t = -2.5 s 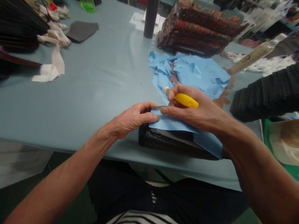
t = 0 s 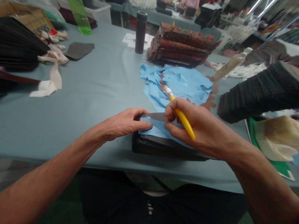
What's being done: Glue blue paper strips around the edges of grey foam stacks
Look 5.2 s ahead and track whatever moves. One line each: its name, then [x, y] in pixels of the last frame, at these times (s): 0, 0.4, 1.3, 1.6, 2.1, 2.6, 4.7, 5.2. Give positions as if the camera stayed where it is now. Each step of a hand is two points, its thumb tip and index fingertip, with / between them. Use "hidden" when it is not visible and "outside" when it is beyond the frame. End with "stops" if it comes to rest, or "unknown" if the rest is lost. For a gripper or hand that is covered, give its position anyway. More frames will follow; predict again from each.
yellow-handled glue brush: [180, 113] [215, 122] [226, 118] [227, 118] [248, 110] [228, 114] [224, 115] [224, 116]
blue paper strip: [171, 133] [179, 132] [178, 128] [176, 128] [182, 126] [176, 126] [172, 124] [173, 125]
left hand: [154, 126]/[154, 123] [155, 126]/[153, 123] [157, 124]/[151, 119] [154, 124]/[149, 118] [156, 123]/[149, 119] [153, 123]/[147, 117] [151, 118]/[140, 113] [153, 121]/[141, 117]
right hand: [170, 127]/[167, 120] [192, 127]/[201, 127] [205, 122]/[212, 122] [206, 121]/[213, 121] [220, 116]/[230, 115] [208, 119]/[214, 117] [205, 119]/[212, 118] [206, 117]/[213, 119]

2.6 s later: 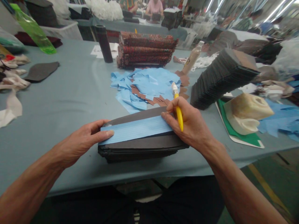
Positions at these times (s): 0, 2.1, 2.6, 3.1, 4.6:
yellow-handled glue brush: [178, 107] [177, 109] [178, 109] [178, 110] [197, 109]
left hand: [115, 131]/[117, 126] [114, 127]/[111, 123] [116, 130]/[114, 127] [114, 129]/[111, 124] [114, 127]/[109, 122]
right hand: [164, 115]/[169, 112] [163, 115]/[170, 113] [164, 114]/[171, 114] [164, 114]/[170, 114] [180, 109]/[187, 112]

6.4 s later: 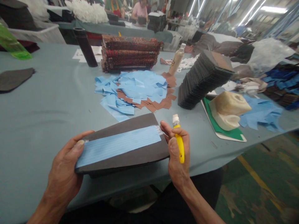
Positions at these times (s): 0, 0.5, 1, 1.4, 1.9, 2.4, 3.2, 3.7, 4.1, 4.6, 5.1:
yellow-handled glue brush: [179, 139] [180, 138] [183, 139] [175, 140] [167, 138] [145, 135] [137, 135] stops
blue paper strip: [121, 144] [122, 144] [120, 146] [120, 146] [120, 146] [119, 147] [117, 146] [111, 148] [114, 147] stops
stack of grey foam sheets: [124, 150] [125, 150] [131, 152] [129, 154] stops
left hand: [88, 140]/[91, 135] [88, 138]/[92, 134] [55, 144]/[91, 136] [52, 147]/[88, 138] [62, 145]/[72, 137] [48, 150]/[61, 143] [71, 165]/[77, 157] [72, 166]/[73, 160] [75, 165]/[72, 162] [71, 161]/[70, 167] [74, 164]/[73, 170]
right hand: [171, 139]/[172, 134] [166, 138]/[171, 135] [162, 137]/[174, 134] [152, 141]/[164, 131] [141, 148]/[153, 139] [124, 152]/[136, 138] [120, 154]/[129, 142] [121, 153]/[129, 142] [123, 150]/[128, 142] [122, 149]/[127, 141] [120, 150]/[126, 142]

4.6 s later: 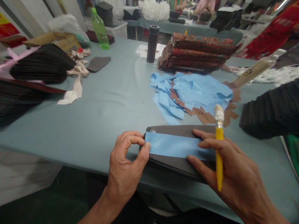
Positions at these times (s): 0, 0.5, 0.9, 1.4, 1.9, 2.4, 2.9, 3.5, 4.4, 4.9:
yellow-handled glue brush: [219, 147] [220, 148] [220, 147] [239, 146] [231, 145] [193, 132] [184, 127] [180, 123] [178, 124] [178, 124]
blue paper strip: [181, 147] [185, 147] [189, 147] [199, 149] [191, 168] [179, 158] [174, 150] [172, 145] stops
left hand: [144, 143]/[144, 148] [150, 147]/[153, 154] [163, 164]/[169, 174] [172, 164]/[172, 175] [170, 159]/[167, 171] [133, 151]/[135, 146] [144, 153]/[143, 142] [144, 152]/[144, 141] [145, 151]/[145, 142] [139, 145]/[140, 138]
right hand: [191, 152]/[198, 147] [191, 154]/[198, 148] [192, 153]/[198, 147] [201, 153]/[213, 144] [189, 151]/[211, 155] [171, 139]/[177, 141] [165, 133]/[171, 134] [162, 131]/[169, 130] [160, 132]/[167, 130] [160, 132]/[167, 131]

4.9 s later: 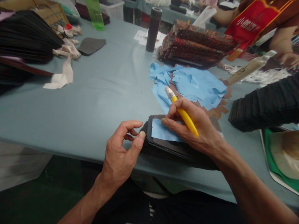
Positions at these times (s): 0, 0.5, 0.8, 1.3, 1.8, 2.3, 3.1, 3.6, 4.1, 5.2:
left hand: [141, 132]/[141, 126] [157, 135]/[150, 113] [158, 134]/[155, 118] [158, 134]/[157, 122] [158, 135]/[157, 122] [158, 135]/[158, 123] [158, 137]/[157, 124] [159, 136]/[157, 123] [159, 137]/[157, 124] [159, 135]/[159, 129]

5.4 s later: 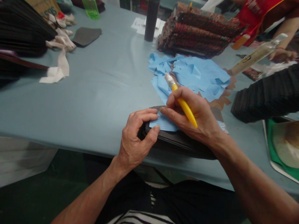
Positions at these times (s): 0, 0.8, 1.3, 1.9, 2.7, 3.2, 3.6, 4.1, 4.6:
yellow-handled glue brush: [181, 101] [181, 101] [181, 101] [181, 101] [182, 101] [184, 101] [201, 106] [234, 112] [244, 113]
blue paper strip: [171, 126] [172, 125] [173, 125] [174, 125] [174, 125] [178, 126] [187, 127] [194, 125] [197, 123]
right hand: [160, 110]/[170, 108] [161, 110]/[169, 108] [161, 109]/[169, 109] [161, 109]/[169, 109] [161, 109]/[169, 109] [165, 110]/[173, 109] [179, 115]/[187, 113] [203, 117]/[213, 116] [215, 116]/[223, 116]

